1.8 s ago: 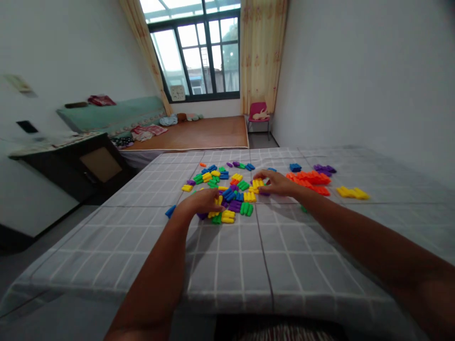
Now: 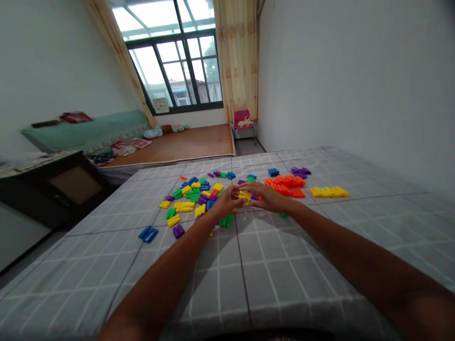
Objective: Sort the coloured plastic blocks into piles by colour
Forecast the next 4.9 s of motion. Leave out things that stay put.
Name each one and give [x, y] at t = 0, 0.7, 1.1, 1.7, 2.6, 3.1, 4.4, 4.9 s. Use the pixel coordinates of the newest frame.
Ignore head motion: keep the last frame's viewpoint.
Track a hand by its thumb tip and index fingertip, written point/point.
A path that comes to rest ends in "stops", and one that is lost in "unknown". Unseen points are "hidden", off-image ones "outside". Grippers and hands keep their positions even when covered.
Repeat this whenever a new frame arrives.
yellow plastic block: [245, 196] [320, 167] [314, 178] [313, 184] stops
purple plastic block: hidden hidden hidden hidden hidden [203, 200] [208, 189] [291, 154]
left hand: [248, 200]/[245, 189] [245, 201]/[247, 197] [246, 207]/[249, 205] [247, 209]/[251, 208] [191, 195]/[196, 193] [177, 193]/[182, 187] [210, 195]/[210, 186] [212, 191]/[212, 187]
right hand: [250, 204]/[239, 189] [316, 168]/[318, 166] [315, 181]/[313, 176] [311, 181]/[306, 180] [236, 199]/[231, 199] [211, 203]/[208, 205] [212, 193]/[214, 188] [288, 160]/[288, 157]

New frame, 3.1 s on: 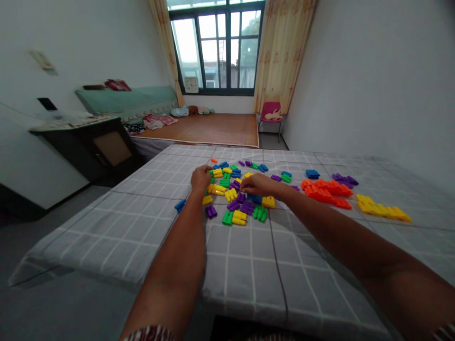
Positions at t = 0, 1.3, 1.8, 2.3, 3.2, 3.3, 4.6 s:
purple plastic block: [236, 186] [244, 175] [341, 157] [344, 165] [349, 178] [352, 178] [362, 183]
left hand: [208, 173]/[213, 169] [246, 182]/[245, 173] [247, 179]/[246, 175] [250, 183]/[249, 183] [238, 173]/[235, 171] [235, 171]/[232, 169] [233, 172]/[230, 171]
right hand: [244, 191]/[240, 192] [247, 181]/[249, 176] [334, 164]/[334, 161] unknown

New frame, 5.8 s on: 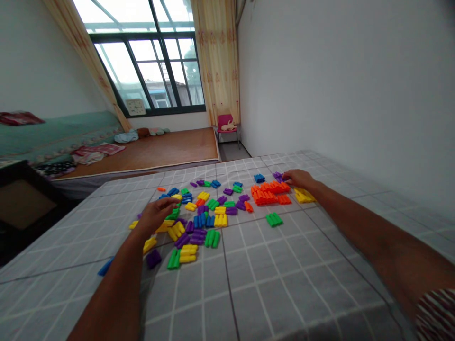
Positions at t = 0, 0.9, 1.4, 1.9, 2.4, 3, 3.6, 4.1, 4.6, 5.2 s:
purple plastic block: hidden hidden [204, 211] [205, 210] [219, 199] [288, 168] [291, 175] [298, 180] [286, 175] [286, 175]
left hand: [180, 206]/[180, 203] [174, 204]/[175, 201] [148, 215]/[148, 209] [162, 217]/[168, 210] [163, 207]/[169, 202] [174, 210]/[179, 207] [173, 211]/[180, 208] [174, 211]/[180, 209] [170, 210]/[176, 207] [175, 216]/[181, 211]
right hand: [285, 183]/[283, 180] [291, 177]/[296, 174] [274, 168]/[272, 165] [209, 209]/[198, 214] [221, 206]/[215, 199] [288, 169]/[292, 169] [292, 169]/[291, 169] [297, 183]/[296, 180] [292, 181]/[293, 176] [203, 231]/[194, 228]

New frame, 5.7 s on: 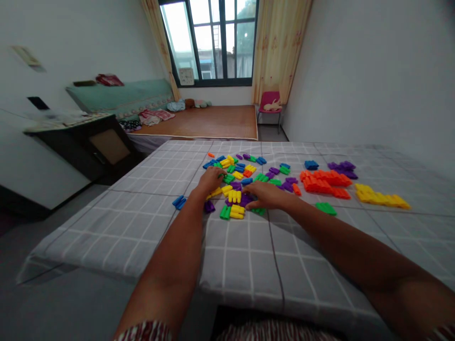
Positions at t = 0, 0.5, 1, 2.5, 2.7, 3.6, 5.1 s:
purple plastic block: [246, 200] [248, 192] [262, 183] [365, 174] [357, 173] stops
yellow plastic block: [234, 196] [234, 196] [234, 196] [234, 196] [234, 196] [230, 194] [273, 198]
left hand: [222, 177]/[227, 176] [222, 177]/[226, 176] [222, 176]/[226, 174] [222, 175]/[225, 173] [222, 175]/[225, 173] [217, 169]/[220, 167] [224, 175]/[226, 174]
right hand: [248, 205]/[244, 195] [251, 191]/[246, 186] [265, 188]/[256, 180] [367, 179]/[360, 175] [365, 178]/[358, 170] [232, 196]/[230, 190] [277, 207]/[263, 196]

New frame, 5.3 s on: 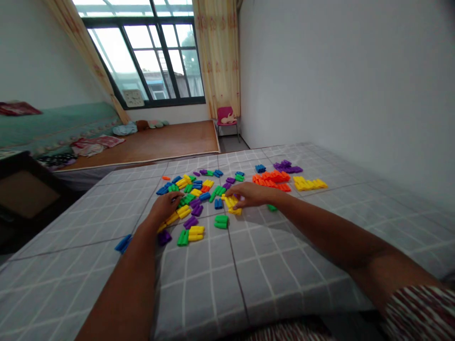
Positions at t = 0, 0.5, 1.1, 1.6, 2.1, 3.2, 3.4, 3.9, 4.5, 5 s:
yellow plastic block: [230, 202] [310, 168] [307, 175] [305, 180] [305, 180] [305, 180] [305, 180] [305, 180] [305, 180] hidden
yellow plastic block: hidden [182, 184] [182, 184] [182, 184] [182, 184] [182, 184] [182, 184] [187, 184] [297, 161] [298, 179]
left hand: [182, 198]/[185, 196] [182, 198]/[184, 196] [182, 198]/[184, 196] [182, 198]/[184, 196] [161, 198]/[165, 194] [166, 199]/[174, 192] stops
right hand: [237, 209]/[227, 199] [311, 172]/[306, 165] [314, 177]/[304, 171] [313, 175]/[305, 173] [256, 172]/[250, 169] [194, 186]/[190, 182] [194, 183]/[192, 182] [188, 189]/[183, 183] [297, 164]/[296, 159] [300, 183]/[302, 181]

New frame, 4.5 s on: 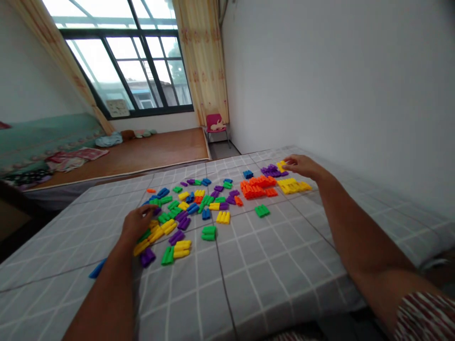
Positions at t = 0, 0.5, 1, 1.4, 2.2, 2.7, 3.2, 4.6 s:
yellow plastic block: [282, 166] [284, 183] stops
yellow plastic block: [169, 226] [169, 226] [169, 226] [169, 226] [171, 228] [168, 227] [187, 211] [292, 184]
left hand: [153, 211]/[158, 209] [154, 212]/[158, 209] [154, 211]/[158, 209] [143, 210]/[150, 205] [143, 211]/[151, 205] [150, 208]/[157, 204] [175, 212]/[178, 204] [165, 212]/[166, 207]
right hand: [281, 169]/[280, 164] [286, 188]/[288, 185] [286, 178]/[292, 181] [259, 176]/[258, 175] [174, 235]/[166, 228] [167, 222]/[167, 222] [194, 209]/[192, 206] [281, 170]/[281, 171]

